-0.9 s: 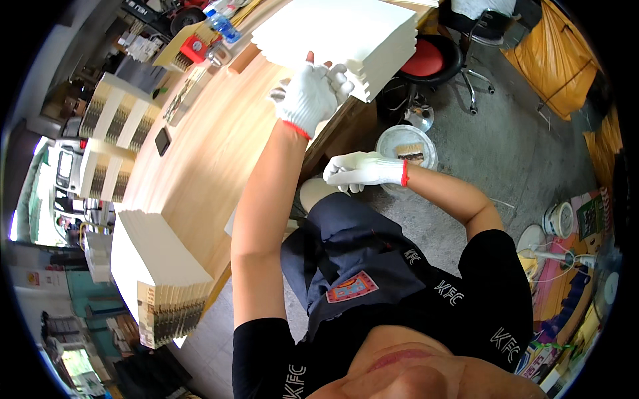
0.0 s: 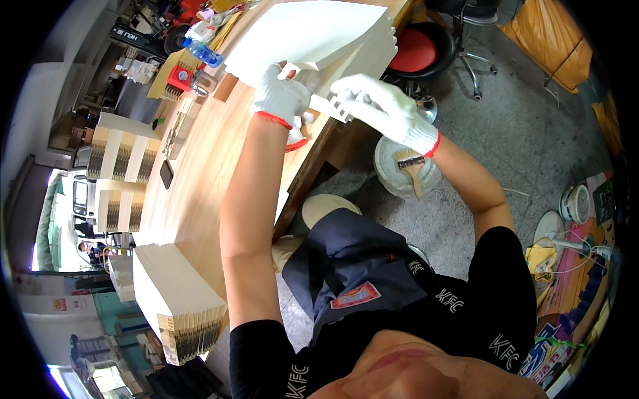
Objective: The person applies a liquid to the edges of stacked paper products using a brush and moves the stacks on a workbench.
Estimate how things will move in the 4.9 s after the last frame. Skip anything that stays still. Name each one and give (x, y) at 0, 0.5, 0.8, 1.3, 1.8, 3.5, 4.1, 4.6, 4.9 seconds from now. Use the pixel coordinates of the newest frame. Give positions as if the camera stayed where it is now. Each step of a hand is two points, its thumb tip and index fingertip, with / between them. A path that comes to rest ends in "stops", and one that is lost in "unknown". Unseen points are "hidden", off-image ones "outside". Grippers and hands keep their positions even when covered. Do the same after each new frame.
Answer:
white folded paperboard box with printed edge: (306, 36) (302, 37) (286, 42) (217, 206) (222, 215) (227, 215) stops
left hand: (280, 64)/(296, 64) (295, 66)/(300, 62) (244, 87)/(256, 76) (209, 250)/(207, 237) (255, 263)/(233, 264) (251, 260)/(230, 254) (236, 251)/(224, 250) (252, 262)/(236, 258) (253, 263)/(235, 259)
right hand: (349, 114)/(339, 93) (391, 54)/(366, 39) (389, 14)/(382, 18) (255, 156)/(255, 146) (280, 185)/(269, 161) (286, 186)/(267, 161) (283, 176)/(265, 158) (289, 167)/(266, 160) (286, 172)/(266, 161)

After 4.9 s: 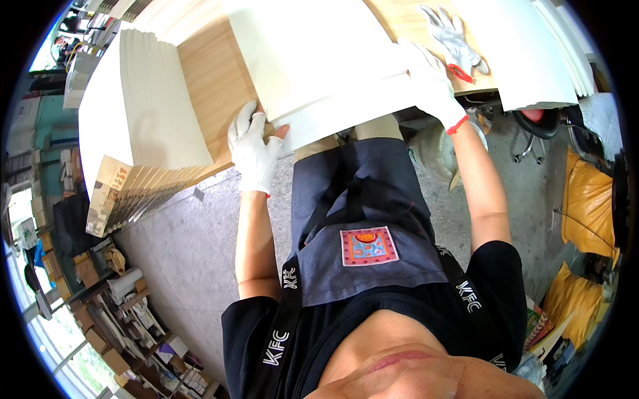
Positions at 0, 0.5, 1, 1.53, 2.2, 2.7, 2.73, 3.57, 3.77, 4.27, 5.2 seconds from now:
white folded paperboard box with printed edge: (318, 58) (320, 55) (314, 46) (313, 42) (321, 24) (338, 24) (337, 23) (327, 30) (305, 32) (318, 31) (135, 114)
loose grey-white work glove with red cuff: (453, 42) (453, 42) (453, 42) (453, 42) (453, 42) (365, 86) (356, 89) (431, 33) (450, 31) stops
left hand: (283, 130)/(263, 111) (312, 137)/(303, 102) (294, 104)/(290, 103) (294, 93)/(279, 95) (295, 83)/(343, 74) (307, 89)/(346, 64) (310, 89)/(344, 61) (304, 76)/(349, 66) (319, 87)/(344, 73) (280, 97)/(279, 92) (89, 210)/(92, 189)
right hand: (407, 73)/(399, 46) (408, 71)/(401, 43) (375, 60)/(375, 52) (370, 59)/(368, 53) (383, 45)/(382, 31) (389, 80)/(377, 71) (381, 85)/(368, 76) (443, 49)/(440, 33) (387, 73)/(371, 52) (403, 59)/(383, 47) outside

